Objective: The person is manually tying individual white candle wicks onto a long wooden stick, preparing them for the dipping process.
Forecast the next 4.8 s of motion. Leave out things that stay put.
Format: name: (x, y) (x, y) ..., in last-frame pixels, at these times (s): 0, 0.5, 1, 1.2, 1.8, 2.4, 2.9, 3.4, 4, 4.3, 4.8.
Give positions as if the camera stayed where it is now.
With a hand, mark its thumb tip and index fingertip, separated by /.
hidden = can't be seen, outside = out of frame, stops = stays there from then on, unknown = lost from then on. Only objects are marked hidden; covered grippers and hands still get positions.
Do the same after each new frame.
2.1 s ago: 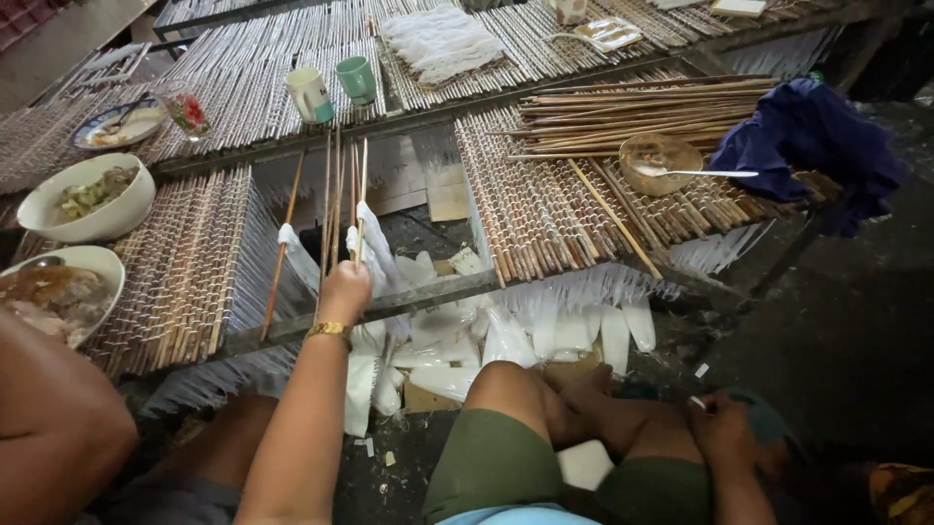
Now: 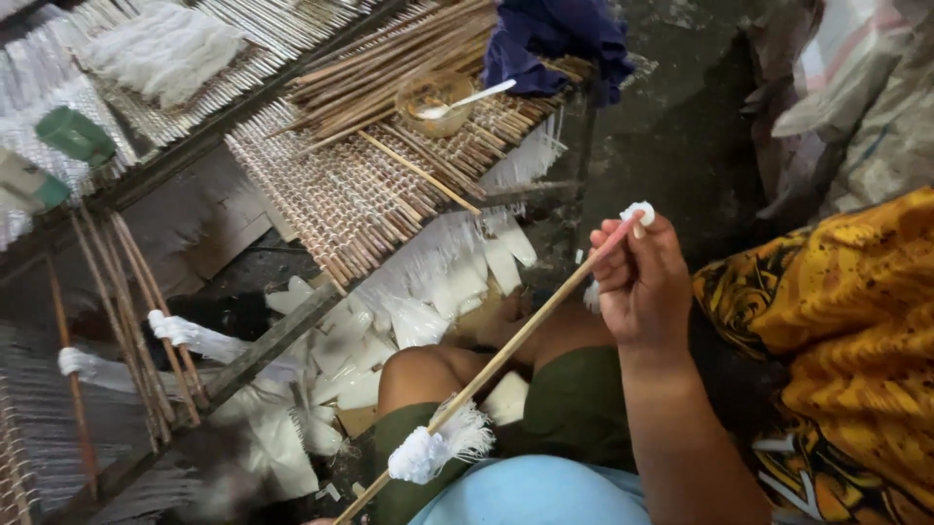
long wooden stick with a pink tip: (474, 385) (480, 395) (412, 253) (382, 191) (391, 361) (467, 331) (442, 345) (448, 331) (434, 350) (445, 344) (444, 345)
bundle of white candle wicks: (429, 449) (429, 449) (454, 381) (415, 346) (505, 380) (479, 387) (461, 382) stops
right hand: (639, 228)/(641, 220) (672, 233)/(672, 240) (462, 348)/(458, 326) (455, 386)/(450, 368) (545, 341)/(539, 340) (488, 329)/(482, 315) (458, 343)/(464, 340) (466, 337)/(466, 327) (461, 340)/(456, 340) (476, 344)/(460, 334) (462, 347)/(462, 339)

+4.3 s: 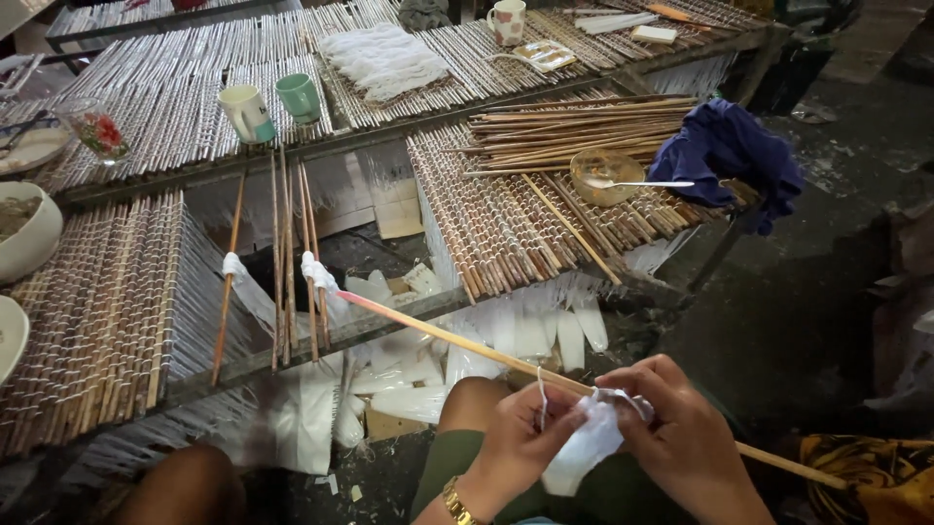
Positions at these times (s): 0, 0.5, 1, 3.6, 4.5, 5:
long wooden stick with a pink tip: (584, 389) (581, 390) (583, 386) (620, 417) (557, 380) (556, 379)
bundle of white candle wicks: (591, 436) (590, 429) (595, 434) (612, 459) (603, 426) (607, 424)
left hand: (581, 413)/(577, 411) (560, 393)/(574, 394) (586, 412)/(586, 410) (541, 470)/(552, 445) (556, 396)/(559, 390) (597, 420)/(600, 410)
right hand: (617, 403)/(601, 386) (603, 399)/(598, 392) (608, 395)/(603, 386) (656, 424)/(650, 422) (615, 405)/(629, 405) (618, 403)/(628, 405)

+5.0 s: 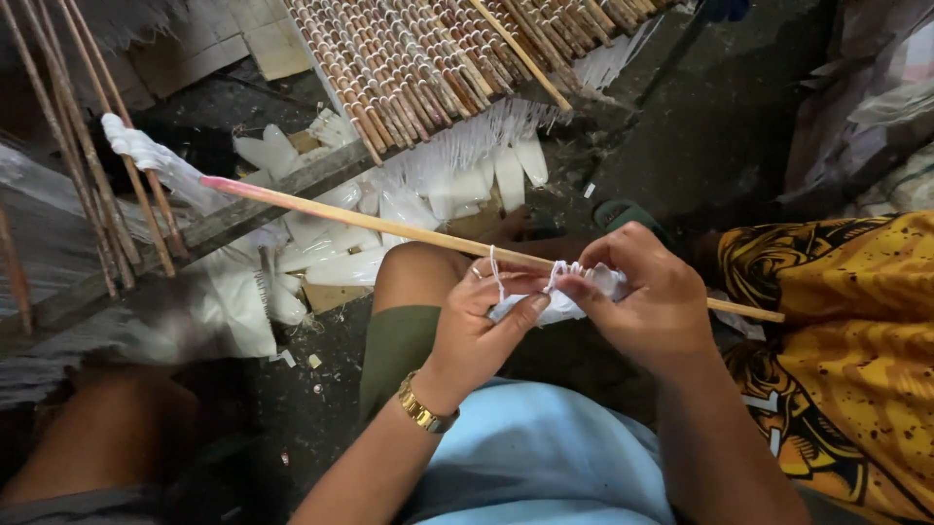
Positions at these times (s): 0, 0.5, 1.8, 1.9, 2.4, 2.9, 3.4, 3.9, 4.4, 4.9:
long wooden stick with a pink tip: (492, 252) (482, 250) (491, 250) (500, 255) (506, 257) (447, 256) (480, 263) (616, 212) (616, 215) (612, 219)
bundle of white candle wicks: (558, 299) (551, 298) (548, 299) (543, 303) (547, 307) (541, 312) (544, 314) (616, 277) (610, 282) (609, 284)
left hand: (545, 298)/(548, 286) (516, 273)/(518, 271) (524, 277)/(534, 276) (516, 272)/(530, 273) (510, 281)/(522, 279) (511, 302)/(518, 295) (527, 291)/(531, 271) (507, 341)/(534, 314) (521, 367)/(546, 353) (522, 369)/(543, 356)
right hand: (569, 272)/(580, 270) (570, 271)/(581, 268) (543, 288)/(571, 269) (546, 277)/(575, 269) (557, 280)/(585, 277) (530, 289)/(567, 280) (551, 277)/(560, 275) (653, 233)/(664, 232) (648, 237)/(661, 234) (644, 243)/(656, 242)

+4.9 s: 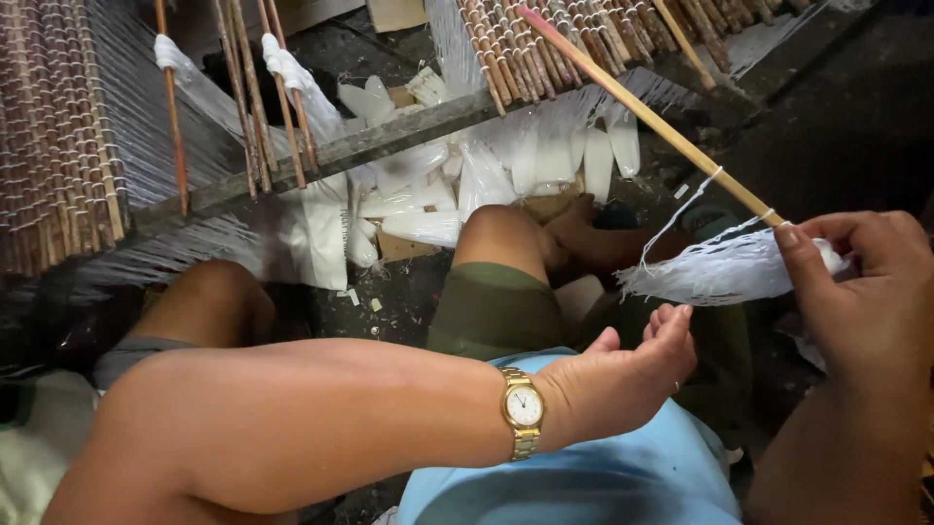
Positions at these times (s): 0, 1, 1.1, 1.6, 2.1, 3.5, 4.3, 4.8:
long wooden stick with a pink tip: (752, 201) (732, 202) (731, 201) (724, 201) (701, 210) (678, 224) (721, 228) (791, 161)
bundle of white candle wicks: (730, 270) (721, 268) (718, 268) (714, 269) (721, 270) (711, 281) (722, 267) (766, 258)
left hand: (620, 334)/(648, 325) (614, 325)/(642, 313) (613, 325)/(640, 314) (615, 321)/(646, 308) (673, 297)/(656, 198) (606, 222)/(610, 221) (493, 147)/(510, 160) (467, 160)/(489, 199)
right hand: (785, 231)/(800, 232) (771, 230)/(787, 230) (770, 230)/(785, 232) (765, 229)/(780, 230) (779, 236)/(765, 244) (731, 244)/(728, 230) (745, 242)/(751, 238) (876, 191)/(885, 183)

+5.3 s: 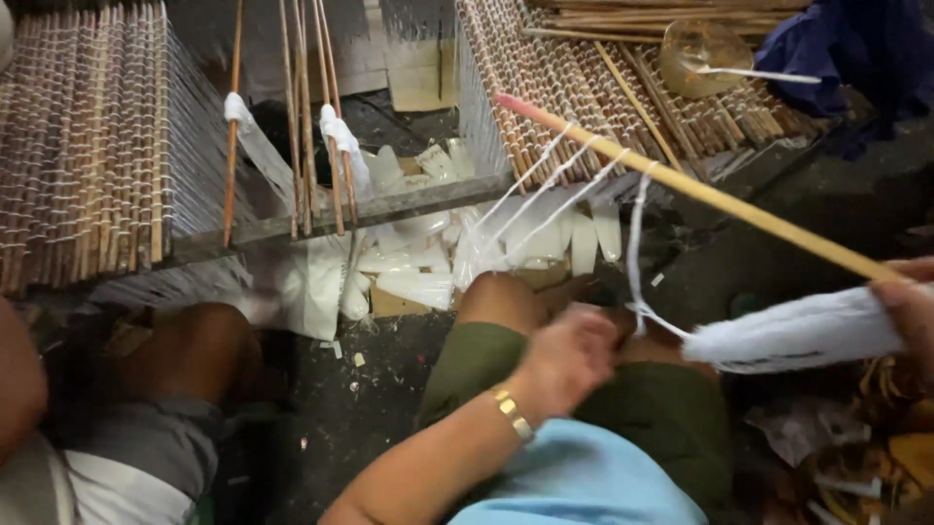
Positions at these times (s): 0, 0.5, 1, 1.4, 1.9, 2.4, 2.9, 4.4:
long wooden stick with a pink tip: (781, 229) (755, 289) (675, 313) (625, 288) (624, 285) (615, 283) (610, 287) (634, 289)
bundle of white candle wicks: (803, 330) (773, 380) (721, 377) (732, 373) (725, 371) (730, 373) (697, 374) (721, 379)
left hand: (600, 321)/(598, 326) (574, 335)/(560, 350) (632, 293)/(661, 311) (712, 372)/(722, 361) (692, 356)/(709, 360) (695, 364)/(700, 358) (625, 313)/(643, 309) (656, 326)/(664, 330)
right hand: (880, 282)/(874, 275) (840, 334)/(858, 305) (779, 365)/(770, 350) (727, 362)/(748, 337) (755, 346)/(747, 341) (733, 348)/(744, 343) (714, 351)/(742, 354) (753, 354)/(755, 335)

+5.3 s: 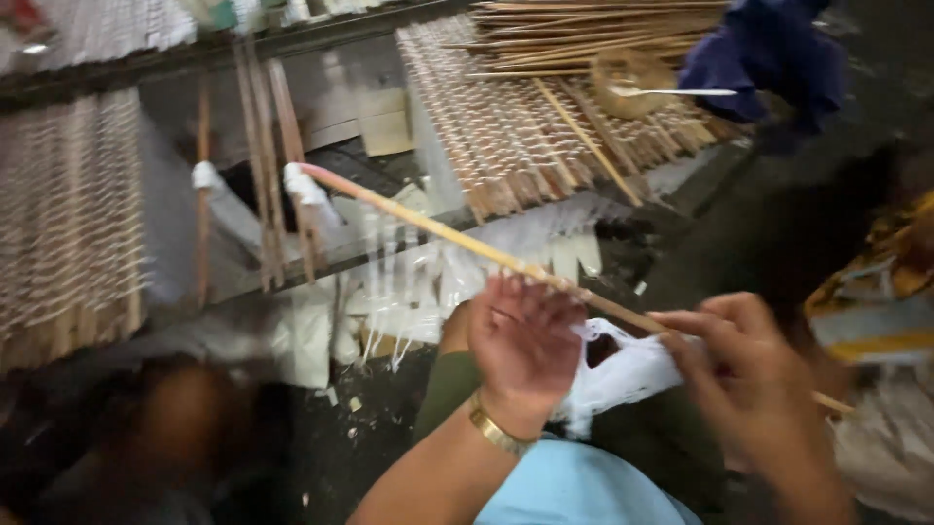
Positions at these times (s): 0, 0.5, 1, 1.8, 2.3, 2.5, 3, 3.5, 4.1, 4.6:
long wooden stick with a pink tip: (576, 293) (635, 284) (684, 236) (522, 267) (523, 252) (515, 260) (516, 251) (523, 260) (535, 277) (513, 270)
bundle of white candle wicks: (625, 372) (677, 353) (733, 346) (688, 377) (679, 367) (674, 371) (680, 378) (668, 369) (680, 373) (667, 372)
left hand: (502, 273)/(517, 292) (479, 257)/(493, 283) (517, 336)/(522, 347) (669, 363)/(675, 353) (659, 345)/(666, 347) (661, 342)/(674, 338) (671, 358)/(675, 348) (637, 328)/(661, 336) (591, 325)/(572, 322) (573, 299)/(585, 328)
right hand: (671, 343)/(656, 320) (718, 323)/(712, 292) (804, 282)/(795, 262) (708, 344)/(703, 329) (705, 332)/(697, 318) (674, 347)/(692, 331) (707, 328)/(704, 330) (693, 336)/(698, 323) (721, 345)/(704, 322) (687, 340)/(687, 322)

